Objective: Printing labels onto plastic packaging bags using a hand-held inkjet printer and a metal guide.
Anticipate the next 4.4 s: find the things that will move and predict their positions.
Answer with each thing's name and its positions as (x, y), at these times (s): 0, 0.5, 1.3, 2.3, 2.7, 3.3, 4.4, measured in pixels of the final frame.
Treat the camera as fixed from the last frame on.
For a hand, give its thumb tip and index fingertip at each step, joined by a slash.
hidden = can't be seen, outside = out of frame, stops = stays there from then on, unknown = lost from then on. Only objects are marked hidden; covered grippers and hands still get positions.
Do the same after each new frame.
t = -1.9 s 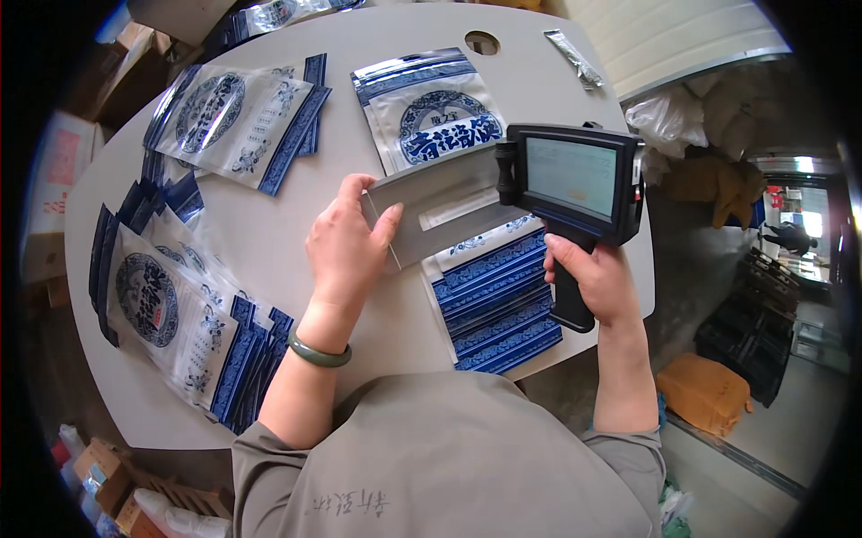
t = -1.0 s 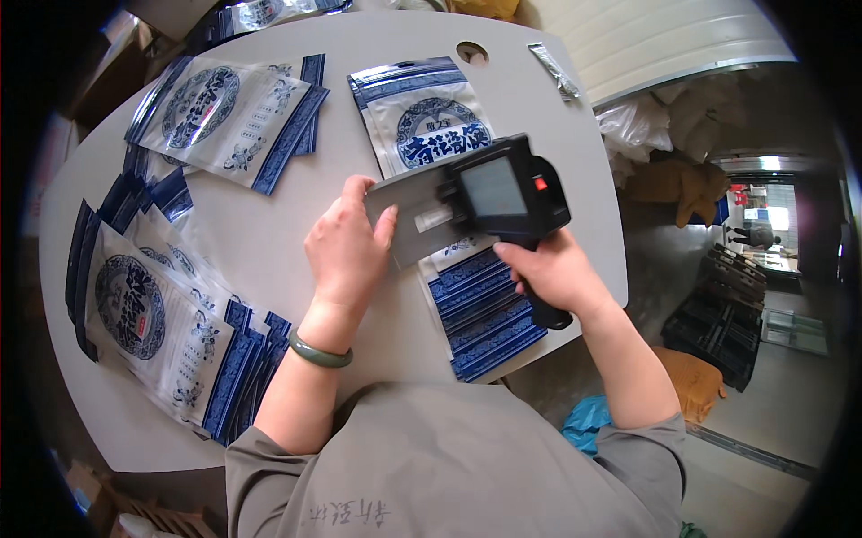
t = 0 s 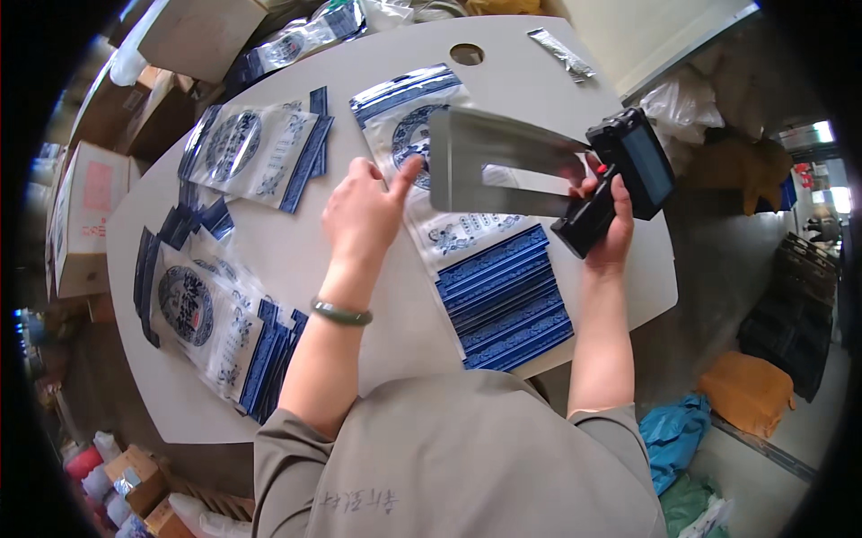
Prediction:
black hand-held inkjet printer: (622, 178) (608, 176) (625, 179) (571, 157) (631, 197) (606, 196) (494, 220)
slotted metal guide plate: (505, 167) (482, 178) (544, 170) (448, 222) (458, 218) (457, 215) (425, 227)
blue and white plastic bag: (431, 168) (425, 169) (225, 258) (190, 317) stops
left hand: (413, 168)/(383, 183) (356, 195)/(356, 199) (190, 290)/(164, 284) (378, 229)/(370, 198) (402, 225)/(372, 211) (401, 221)/(373, 210) (396, 217)/(373, 208)
right hand: (622, 180)/(590, 161) (590, 183)/(564, 169) (627, 183)/(606, 166) (553, 182)/(534, 171) (615, 219)/(592, 204) (591, 229)/(570, 208) (481, 280)/(485, 263)

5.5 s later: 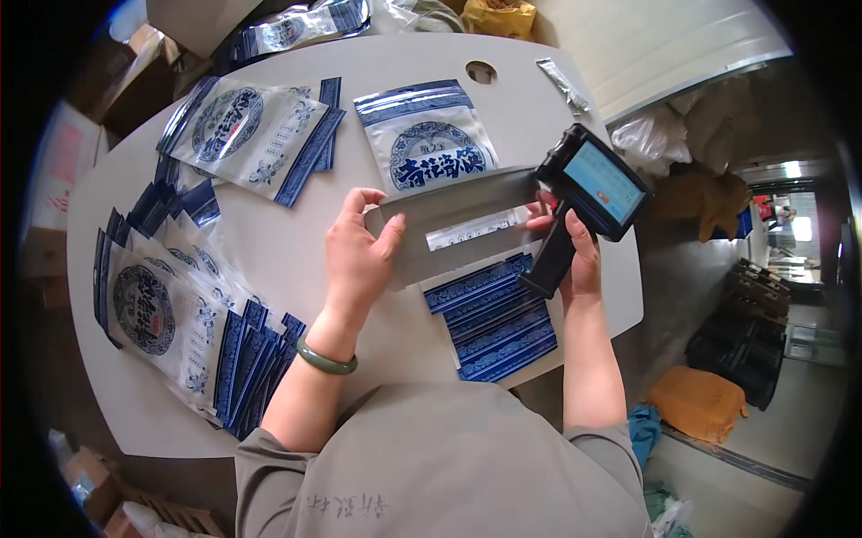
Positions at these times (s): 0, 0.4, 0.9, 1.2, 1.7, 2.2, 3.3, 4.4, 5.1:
black hand-held inkjet printer: (589, 195) (606, 214) (595, 212) (609, 213) (595, 202) (582, 197) (501, 238) (607, 198) (606, 213)
slotted metal guide plate: (458, 225) (501, 202) (501, 189) (546, 189) (468, 216) (455, 224) (424, 237) (471, 220) (504, 211)
blue and white plastic bag: (439, 168) (439, 168) (441, 194) (308, 227) (171, 323) stops
left hand: (403, 215)/(385, 205) (409, 183)/(377, 197) (409, 199)/(389, 182) (261, 254)/(203, 206) (164, 328)/(136, 314) (398, 231)/(377, 205) (400, 229)/(386, 203) (404, 221)/(394, 200) (402, 186)/(370, 186)
right hand: (569, 214)/(549, 195) (600, 214)/(575, 192) (595, 210)/(567, 190) (607, 213)/(584, 192) (579, 206)/(554, 188) (561, 216)/(548, 198) (486, 294)/(488, 273) (575, 219)/(559, 205) (589, 221)/(582, 213)

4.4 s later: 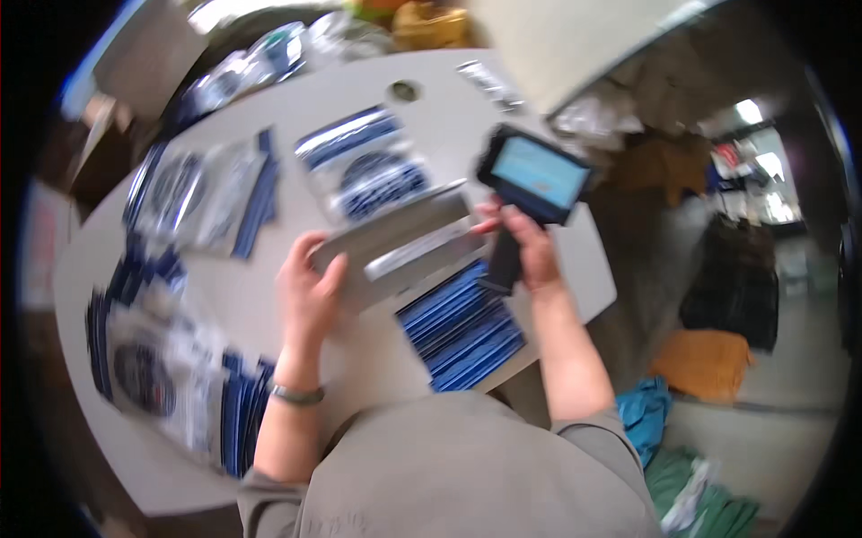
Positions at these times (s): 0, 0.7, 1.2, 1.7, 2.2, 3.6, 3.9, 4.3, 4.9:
black hand-held inkjet printer: (529, 188) (534, 202) (533, 203) (525, 197) (465, 163) (403, 260) (430, 237) (509, 188) (532, 195)
slotted metal guide plate: (400, 246) (431, 229) (474, 225) (431, 226) (372, 248) (365, 259) (365, 260) (383, 246) (413, 227)
blue and white plastic bag: (380, 192) (380, 192) (360, 236) (151, 398) (155, 405) stops
left hand: (339, 263)/(327, 245) (332, 229)/(304, 236) (314, 238)/(281, 203) (136, 436)/(118, 443) (338, 270)/(301, 228) (333, 259)/(320, 233) (332, 260)/(320, 234) (323, 256)/(313, 238) (332, 219)/(318, 230)
right hand: (501, 217)/(483, 209) (519, 215)/(509, 209) (533, 206)/(514, 198) (515, 197)/(497, 194) (447, 179)/(437, 182) (408, 313)/(411, 299) (430, 282)/(438, 278) (487, 218)/(477, 210) (520, 202)/(498, 188)

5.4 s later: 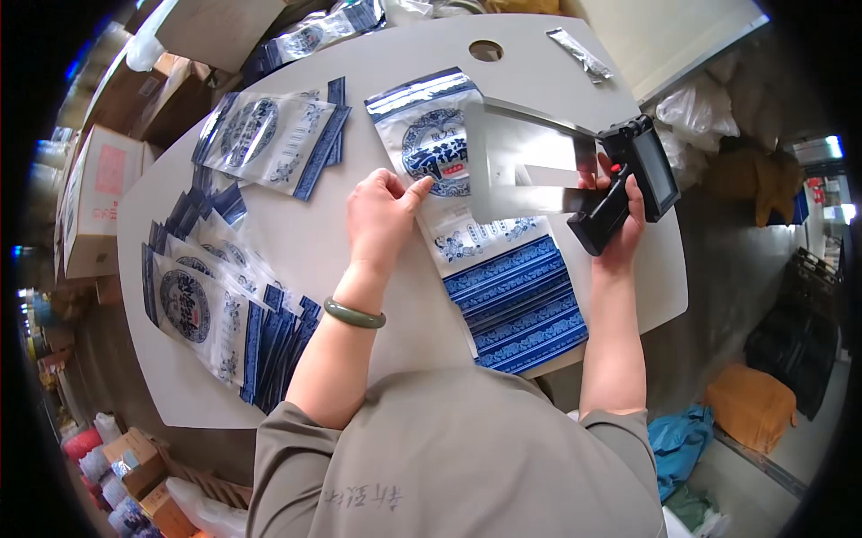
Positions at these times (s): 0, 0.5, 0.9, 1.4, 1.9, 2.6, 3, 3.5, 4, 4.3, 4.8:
black hand-held inkjet printer: (636, 179) (637, 180) (629, 172) (592, 160) (626, 175) (593, 198) (578, 203) (508, 218) (528, 214) (589, 195) (624, 168)
slotted metal guide plate: (531, 164) (565, 165) (546, 167) (462, 208) (478, 210) (469, 214) (465, 213) (439, 225) (448, 221) (472, 208) (491, 216)
blue and white plastic bag: (455, 182) (415, 197) (212, 315) (196, 311) stops
left hand: (430, 184)/(402, 201) (359, 196)/(318, 145) (197, 336)/(172, 338) (405, 224)/(382, 192) (419, 218)/(400, 196) (418, 214)/(400, 197) (417, 214)/(397, 196) (420, 212)/(402, 196) (420, 212)/(403, 196) (419, 213)/(401, 197) (432, 198)/(420, 189)
right hand: (633, 179)/(602, 156) (637, 182)/(614, 163) (631, 175)/(603, 158) (570, 174)/(554, 162) (604, 193)/(591, 174) (567, 239)/(565, 230) (557, 249)/(555, 243) (496, 277)/(501, 264) (516, 263)/(525, 257) (570, 233)/(574, 237) (607, 186)/(588, 164)

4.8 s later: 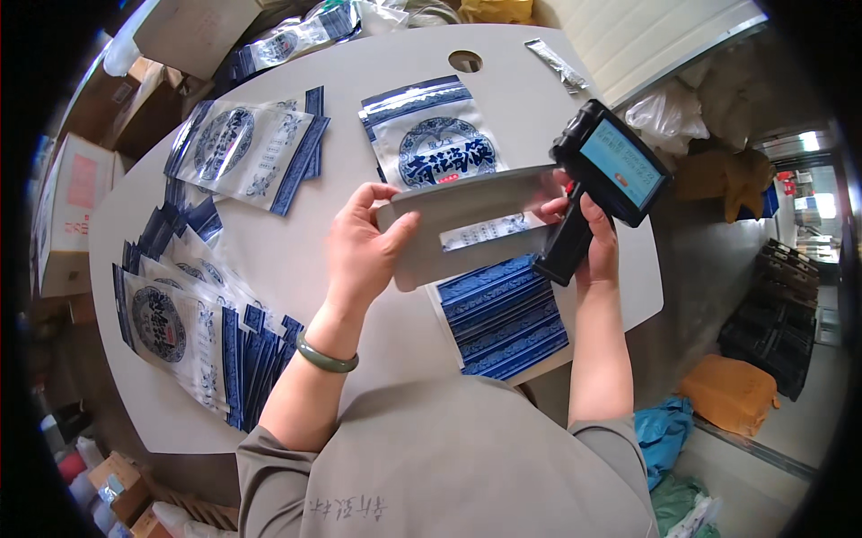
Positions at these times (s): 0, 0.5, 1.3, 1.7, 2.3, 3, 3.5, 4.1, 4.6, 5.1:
black hand-held inkjet printer: (603, 178) (624, 190) (619, 179) (624, 188) (567, 161) (605, 205) (585, 216) (554, 221) (488, 244) (514, 227)
slotted metal guide plate: (474, 226) (525, 162) (541, 163) (553, 168) (454, 225) (464, 224) (455, 226) (445, 232) (428, 237) (436, 235)
blue and white plastic bag: (447, 168) (445, 189) (194, 328) (213, 294) (197, 302) stops
pile of blue and white bags: (202, 320) (202, 320) (202, 320) (228, 296) (212, 304) stops
left hand: (416, 209)/(403, 199) (413, 189)/(382, 201) (174, 350)/(148, 360) (190, 295)/(152, 300) (408, 237)/(387, 201) (410, 237)/(377, 216) (409, 237)/(380, 219) (407, 234)/(382, 217) stops
right hand: (587, 195)/(568, 173) (621, 193)/(596, 169) (620, 189)/(601, 166) (620, 192)/(595, 170) (550, 190)/(534, 170) (582, 240)/(570, 222) (559, 257)/(552, 243) (535, 268)/(533, 261) (482, 303)/(485, 279) (502, 277)/(509, 268)

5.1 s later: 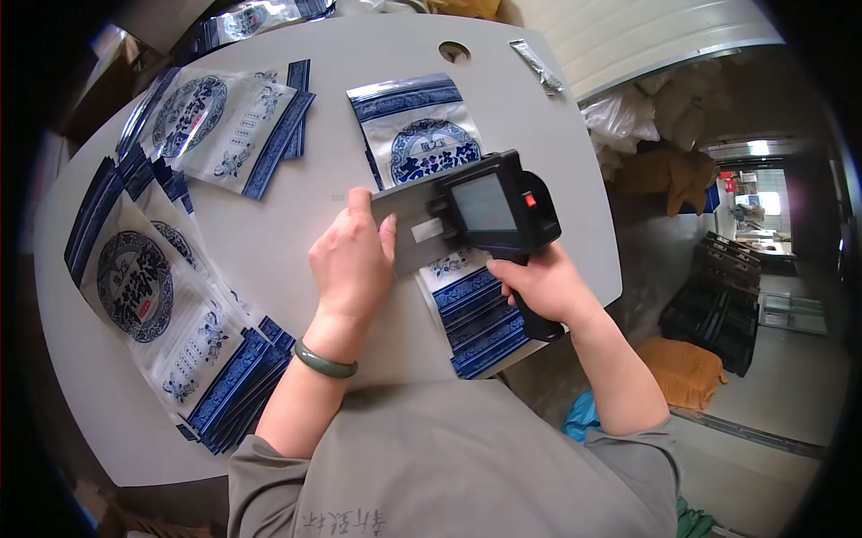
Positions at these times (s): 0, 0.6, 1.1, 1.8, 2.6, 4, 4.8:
black hand-held inkjet printer: (498, 218) (580, 184) (592, 202) (587, 201) (584, 196) (593, 215) (549, 232)
slotted metal guide plate: (420, 225) (453, 208) (480, 197) (490, 179) (508, 174) (448, 239) (432, 248)
blue and white plastic bag: (431, 161) (431, 161) (431, 161) (437, 210) (188, 299) (172, 320) (172, 320)
left hand: (386, 221)/(365, 204) (387, 213)/(370, 197) (394, 195)/(364, 208) (394, 208)/(370, 221) (145, 315)/(99, 277) (393, 250)/(360, 233) (392, 249)/(367, 238)
right hand: (488, 267)/(492, 258) (561, 203)/(543, 187) (585, 201)/(560, 180) (583, 199)/(559, 178) (582, 196)/(562, 177) (569, 240)/(559, 210) (529, 278)/(522, 264)

